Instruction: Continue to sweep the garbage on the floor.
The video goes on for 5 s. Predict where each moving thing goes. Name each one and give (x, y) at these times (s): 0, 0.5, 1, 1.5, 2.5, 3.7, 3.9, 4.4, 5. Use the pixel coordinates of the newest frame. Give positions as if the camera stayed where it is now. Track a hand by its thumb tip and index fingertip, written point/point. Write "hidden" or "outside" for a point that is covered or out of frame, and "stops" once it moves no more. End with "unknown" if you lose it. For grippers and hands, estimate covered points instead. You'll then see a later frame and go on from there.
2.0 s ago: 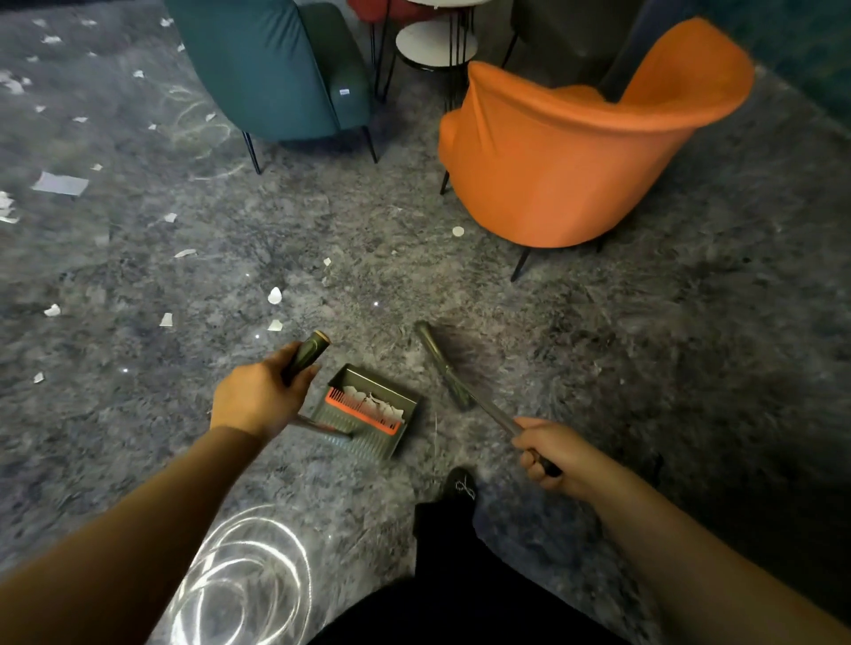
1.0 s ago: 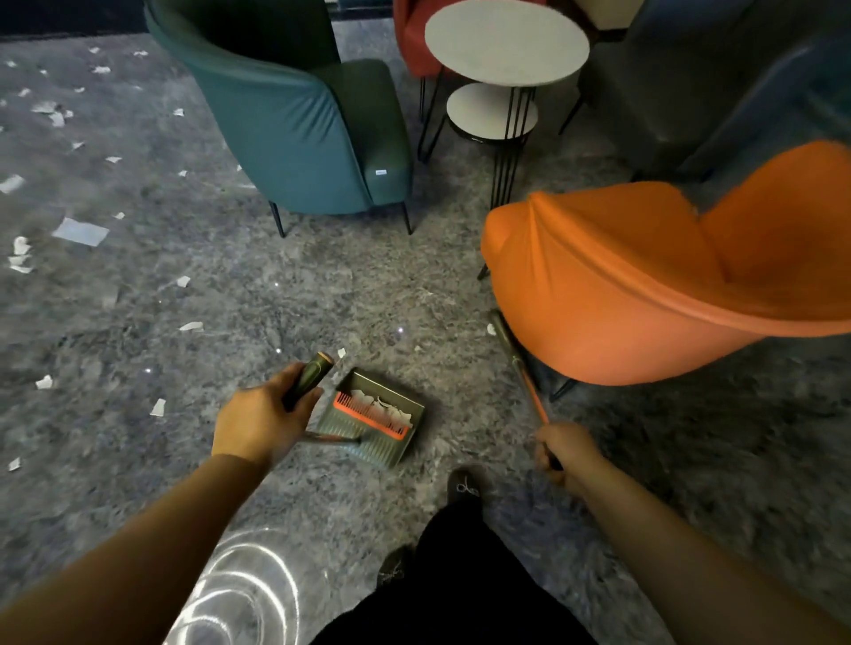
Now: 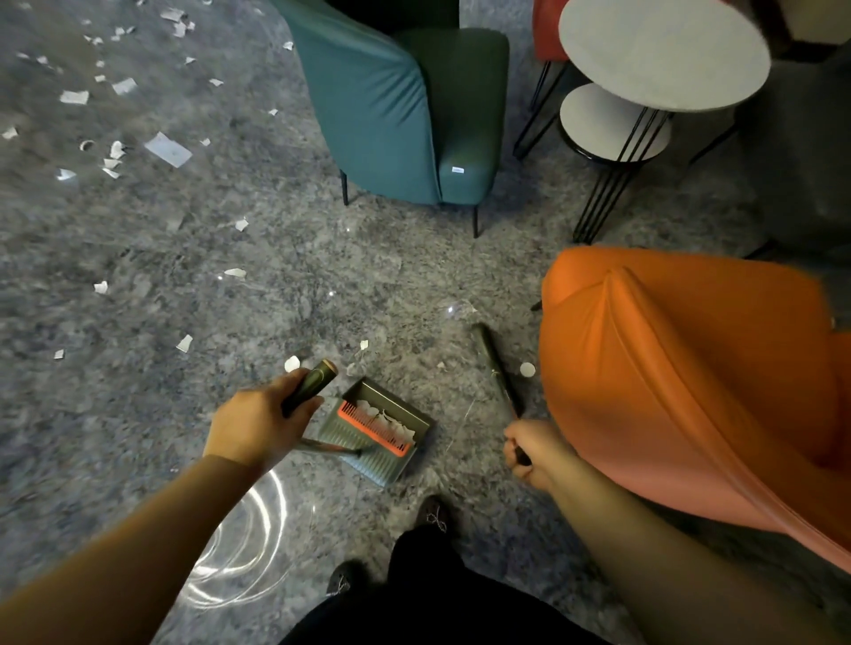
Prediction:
green dustpan with orange comb: (375, 431) (358, 410) (336, 385) (322, 382) (288, 391) (284, 354) (271, 356) (204, 379) (42, 482)
broom with metal handle: (505, 390) (517, 371) (497, 362) (452, 371) (371, 360) (368, 306) (344, 305) (332, 323) (195, 385)
round white paper piece: (528, 370) hidden hidden hidden (403, 369) (376, 361) (376, 361) (376, 361) (273, 393)
left hand: (319, 396)/(306, 365) (310, 382)/(297, 350) (292, 356)/(287, 325) (281, 348)/(278, 319) (257, 352)/(254, 320) (232, 335)/(219, 306) (216, 342)/(202, 315) (138, 369)/(124, 343) outside
right hand: (512, 442)/(508, 441) (505, 426)/(501, 422) (480, 408)/(476, 412) (423, 432)/(429, 420) (376, 415)/(376, 401) (387, 352)/(386, 340) (373, 343)/(372, 331) (348, 365)/(345, 356) (209, 428)/(199, 421)

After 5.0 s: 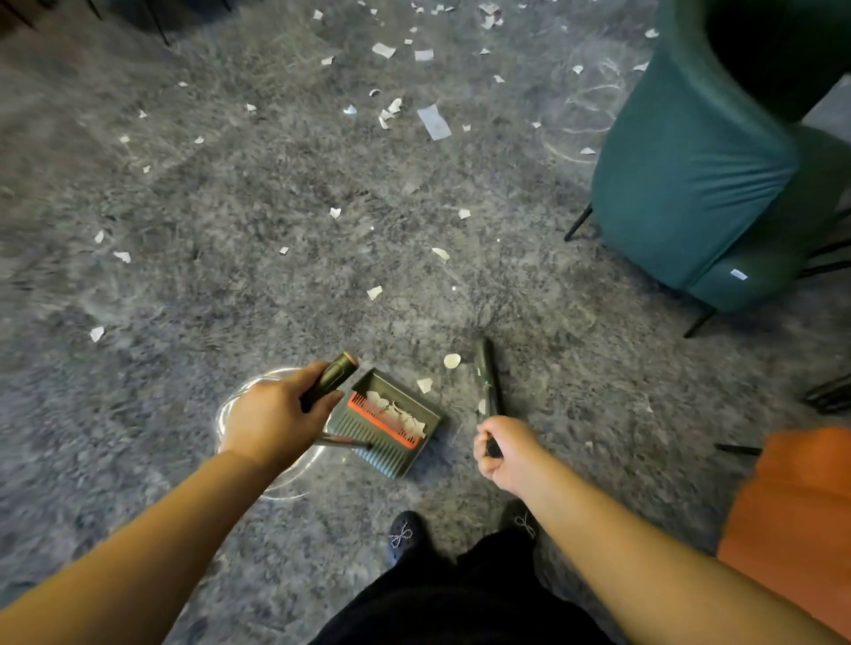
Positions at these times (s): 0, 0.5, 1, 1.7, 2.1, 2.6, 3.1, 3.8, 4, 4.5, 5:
green dustpan with orange comb: (383, 424) (320, 420) (320, 439) (349, 423) (354, 410) (351, 414) (347, 419) (343, 424) (342, 423) (340, 427) (321, 406)
broom with metal handle: (489, 392) (412, 381) (412, 396) (459, 361) (454, 361) (411, 407) (422, 385) (409, 413) (423, 398) (417, 423) (417, 369)
round white paper piece: (483, 406) (414, 395) (405, 397) (402, 379) (402, 379) (380, 397) (360, 408) (360, 408) (360, 408) (360, 408) (344, 392)
round white paper piece: (452, 360) (452, 360) (333, 370) (319, 386) (319, 386) (319, 386) (319, 386) (319, 386) (319, 386) (319, 386) (297, 377)
torn white paper scrap: (424, 384) (390, 385) (384, 389) (350, 399) (350, 399) (350, 399) (350, 399) (350, 399) (350, 399) (350, 399) (333, 384)
left hand: (338, 388)/(331, 356) (284, 392)/(277, 361) (264, 415)/(256, 385) (309, 404)/(298, 378) (326, 382)/(315, 354) (324, 384)/(314, 355) (315, 391)/(308, 363) (306, 394)/(297, 366) (305, 395)/(297, 366) (307, 391)/(296, 361) (281, 386)/(271, 357)
right hand: (481, 437)/(483, 429) (445, 432)/(439, 415) (452, 451)/(450, 427) (499, 418)/(496, 390) (494, 419)/(491, 389) (463, 445)/(461, 423) (463, 429)/(461, 411) (475, 477)/(473, 443) (479, 466)/(477, 436) (471, 483)/(470, 449) (467, 448)/(470, 414)

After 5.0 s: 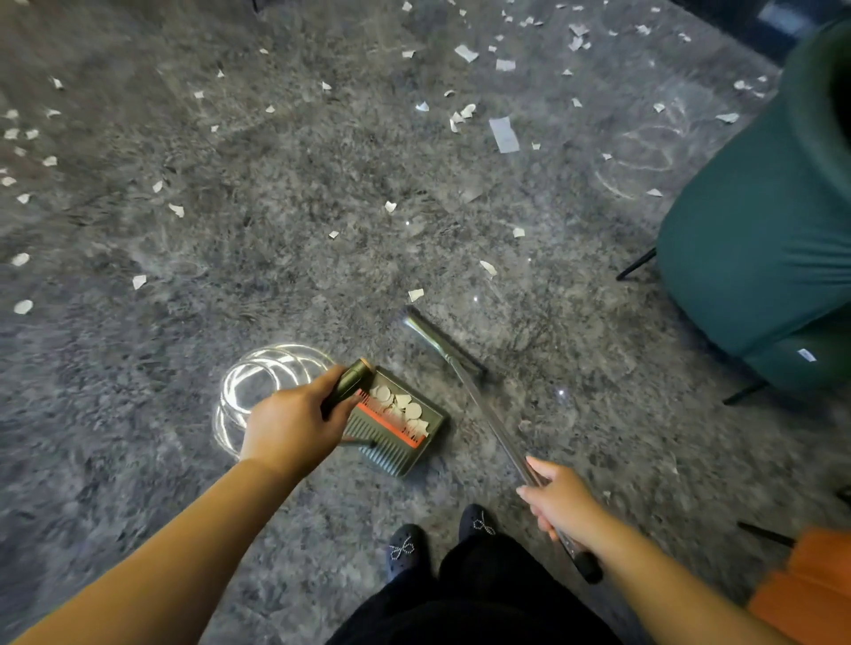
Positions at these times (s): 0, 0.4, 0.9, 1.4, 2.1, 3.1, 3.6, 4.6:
green dustpan with orange comb: (391, 423) (398, 306) (408, 215) (388, 198) (354, 199) (343, 205) (366, 166) (505, 79)
broom with metal handle: (477, 396) (507, 297) (533, 229) (475, 251) (442, 249) (412, 268) (444, 229) (572, 130)
round white paper piece: (414, 411) (416, 296) (426, 212) (405, 196) (372, 196) hidden hidden hidden
round white paper piece: (383, 394) (390, 269) (407, 183) (385, 173) (353, 179) hidden hidden hidden
torn white paper scrap: (403, 400) (406, 289) (418, 207) (398, 193) hidden hidden hidden hidden
curved white paper sliver: (488, 267) (488, 267) (489, 249) (450, 260) (395, 275) hidden hidden hidden
left hand: (355, 395)/(348, 361) (364, 289)/(356, 265) (375, 179)/(368, 163) (365, 163)/(360, 150) (341, 153)/(340, 136) (334, 157)/(333, 140) (346, 127)/(342, 112) (498, 44)/(493, 34)
right hand: (521, 491)/(525, 454) (533, 362)/(543, 342) (550, 266)/(550, 266) (497, 295)/(505, 284) (462, 280)/(471, 271) (431, 300)/(443, 291) (460, 269)/(473, 263) (583, 161)/(584, 155)

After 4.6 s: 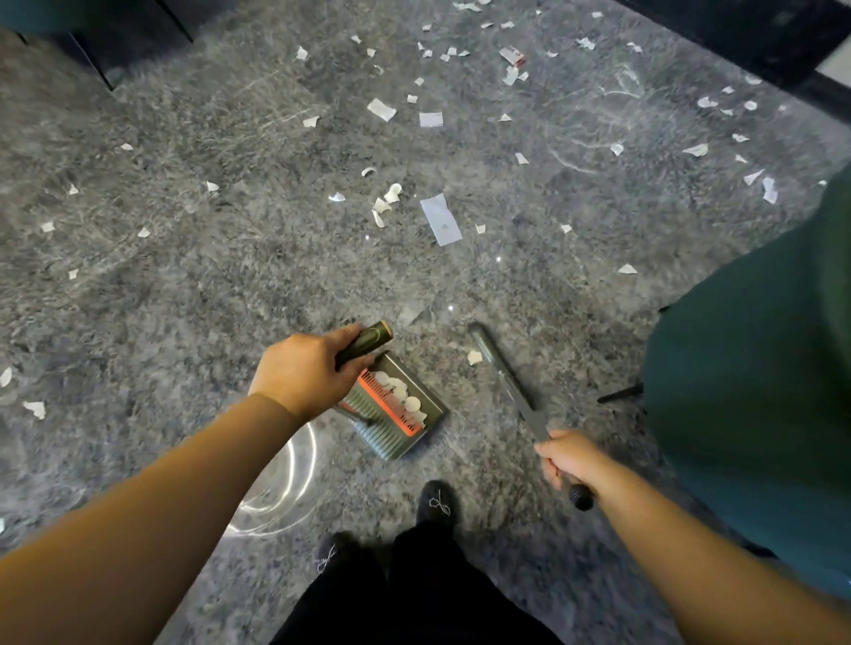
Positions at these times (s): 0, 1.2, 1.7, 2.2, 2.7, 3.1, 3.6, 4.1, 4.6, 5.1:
green dustpan with orange comb: (391, 408) (364, 378) (514, 216) (637, 81) (671, 11) (665, 8) outside outside outside outside
broom with metal handle: (516, 392) (478, 387) (595, 273) (697, 163) (732, 135) (707, 132) (636, 77) (617, 24) (665, 55) (619, 55)
small white paper scrap: (475, 356) (384, 351) (538, 194) (660, 64) outside outside outside outside outside outside
triangular white paper scrap: (628, 269) (628, 269) (628, 269) (628, 269) (628, 269) (628, 269) (643, 82) (640, 53) (640, 53) (584, 117)
left hand: (369, 351)/(362, 315) (333, 319)/(327, 284) (489, 167)/(480, 141) (606, 30)/(602, 12) outside outside outside outside outside outside
right hand: (539, 452)/(539, 454) (496, 466)/(498, 454) (612, 336)/(605, 335) (698, 211)/(687, 208) (719, 168)/(722, 157) (696, 158)/(697, 155) (614, 106)/(618, 90) (616, 57)/(617, 45) (660, 78)/(659, 71) (621, 80)/(622, 69)

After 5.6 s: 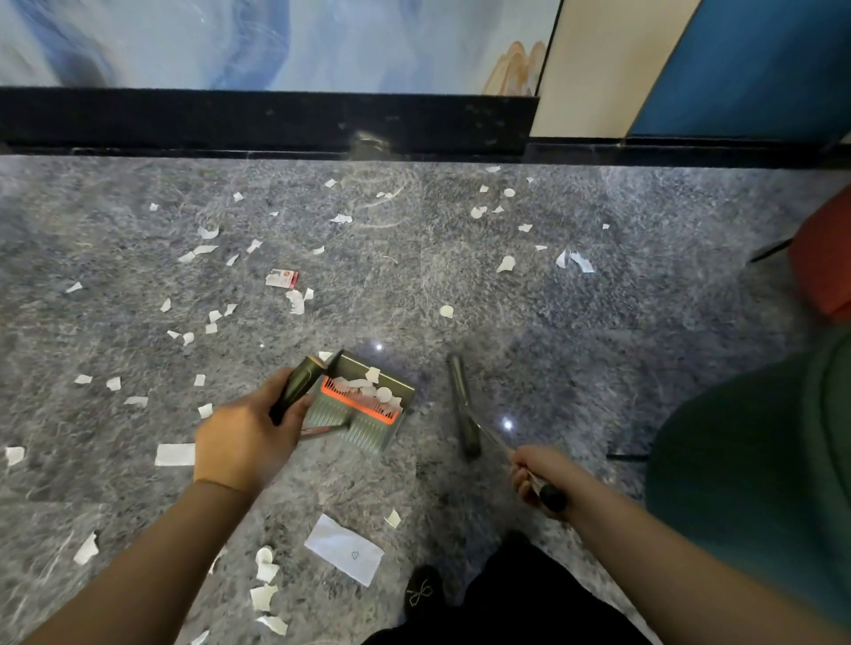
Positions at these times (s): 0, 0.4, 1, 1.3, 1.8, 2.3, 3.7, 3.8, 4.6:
green dustpan with orange comb: (359, 403) (471, 323) (595, 205) (596, 174) (605, 151) (609, 141) (578, 142) (578, 141) (574, 147)
broom with metal handle: (479, 426) (583, 345) (669, 238) (670, 200) (682, 154) (666, 146) (590, 161) (592, 157) (610, 178)
small white paper scrap: (372, 375) (484, 300) (605, 188) (607, 161) (611, 142) (614, 133) hidden hidden hidden
triangular white paper scrap: (407, 432) (390, 431) (390, 431) hidden hidden hidden hidden hidden hidden
left hand: (308, 400)/(296, 370) (421, 303)/(408, 281) (551, 183)/(539, 173) (566, 144)/(554, 137) (585, 130)/(578, 126) (582, 138)/(572, 130) (554, 128)/(545, 117) (555, 127)/(546, 117) (552, 120)/(539, 116)
right hand: (512, 464)/(509, 462) (609, 381)/(601, 381) (690, 270)/(689, 267) (693, 225)/(694, 219) (701, 172)/(704, 169) (685, 158)/(684, 157) (628, 156)/(615, 169) (634, 153)/(621, 167) (650, 170)/(640, 185)

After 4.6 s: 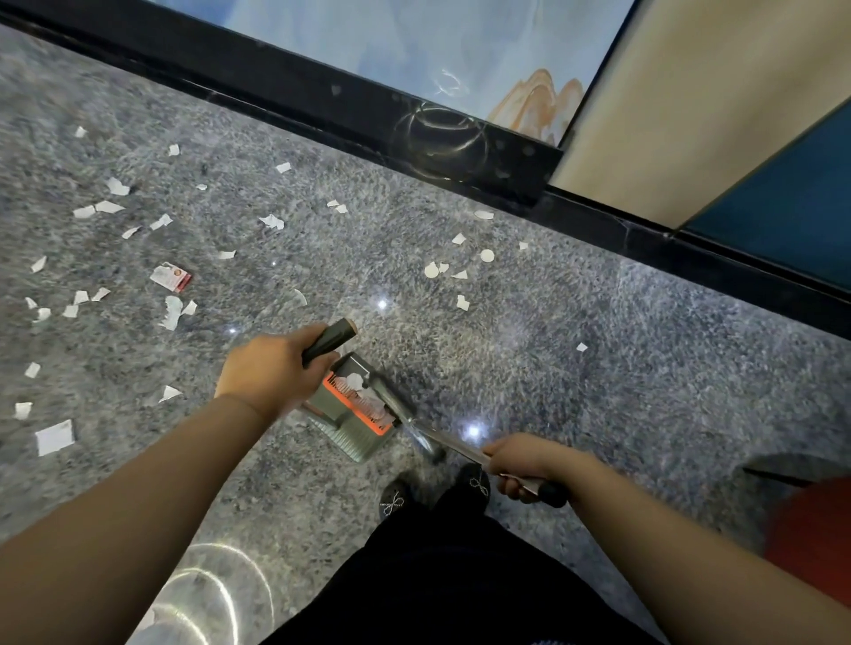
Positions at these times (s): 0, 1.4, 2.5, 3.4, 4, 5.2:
green dustpan with orange comb: (352, 408) (412, 391) (511, 296) (418, 233) (411, 217) (422, 183)
broom with metal handle: (441, 439) (509, 407) (651, 305) (492, 233) (537, 198) (477, 178)
round white paper piece: (487, 255) (487, 255) (487, 255) (467, 163) (461, 150) (449, 133)
round white paper piece: (431, 271) (431, 271) (431, 271) (446, 236) (456, 174) (465, 139)
left hand: (335, 349)/(331, 322) (363, 365)/(352, 335) (449, 282)/(430, 258) (359, 245)/(343, 221) (366, 228)/(351, 208) (383, 196)/(367, 179)
right hand: (496, 466)/(483, 470) (562, 465)/(554, 442) (650, 340)/(657, 338) (503, 277)/(502, 271) (556, 244)/(559, 242) (522, 211)/(513, 210)

